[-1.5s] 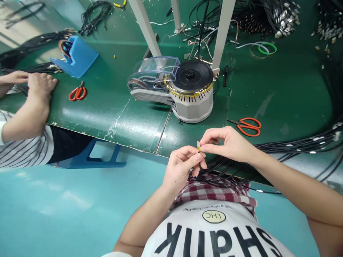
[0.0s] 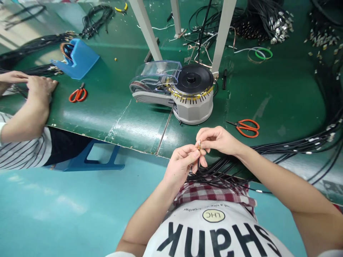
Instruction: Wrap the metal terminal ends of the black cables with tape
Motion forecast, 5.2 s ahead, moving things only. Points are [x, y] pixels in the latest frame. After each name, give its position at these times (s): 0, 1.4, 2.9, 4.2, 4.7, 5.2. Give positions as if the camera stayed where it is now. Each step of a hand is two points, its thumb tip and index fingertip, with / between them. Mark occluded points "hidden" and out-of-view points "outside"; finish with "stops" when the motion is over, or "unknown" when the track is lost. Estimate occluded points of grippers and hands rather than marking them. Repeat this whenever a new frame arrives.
bundle of black cables with metal terminals: [300, 145] [321, 150] outside outside [311, 202] [287, 185]
left hand: [201, 151]/[204, 156] [214, 160]/[215, 147] [255, 202]/[259, 165] [245, 202]/[273, 189] [232, 186]/[251, 174] [222, 175]/[222, 167]
right hand: [200, 147]/[198, 147] [342, 149]/[338, 142] [320, 166]/[320, 153] outside/[299, 164] [320, 169]/[303, 158] [310, 184]/[302, 178]

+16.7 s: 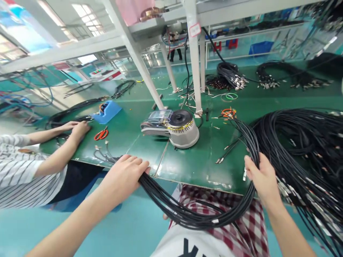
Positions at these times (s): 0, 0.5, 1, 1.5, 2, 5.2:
bundle of black cables with metal terminals: [206, 221] [225, 188] [199, 209] [180, 170] [191, 169] [188, 171]
right hand: [246, 158]/[247, 155] [239, 164]/[245, 162] [237, 171]/[239, 167] [219, 137]/[228, 130] [266, 175]/[266, 173] unknown

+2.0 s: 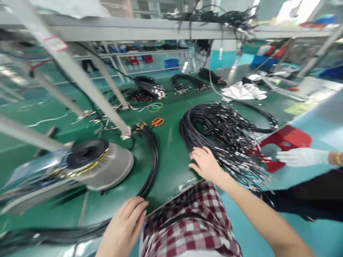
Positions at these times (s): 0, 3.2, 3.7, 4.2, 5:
bundle of black cables with metal terminals: [137, 203] [134, 209] [134, 209] [132, 220] [99, 226]
large coiled pile of black cables: [220, 136] [220, 136] [220, 136] [220, 136] [224, 116]
left hand: [144, 213]/[150, 204] [195, 181]/[200, 163] [178, 174]/[178, 164] [152, 183]/[148, 184] [122, 180]/[115, 193]

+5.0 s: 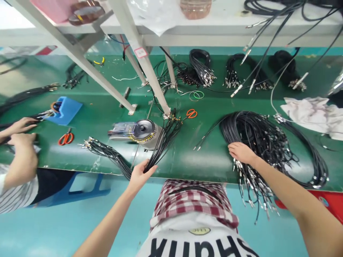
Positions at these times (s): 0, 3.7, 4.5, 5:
bundle of black cables with metal terminals: [140, 171] [154, 156] [230, 167] [190, 183]
large coiled pile of black cables: [255, 143] [256, 156] stops
left hand: [157, 166]/[152, 170] [162, 232]/[170, 214] [155, 217]/[153, 213] unknown

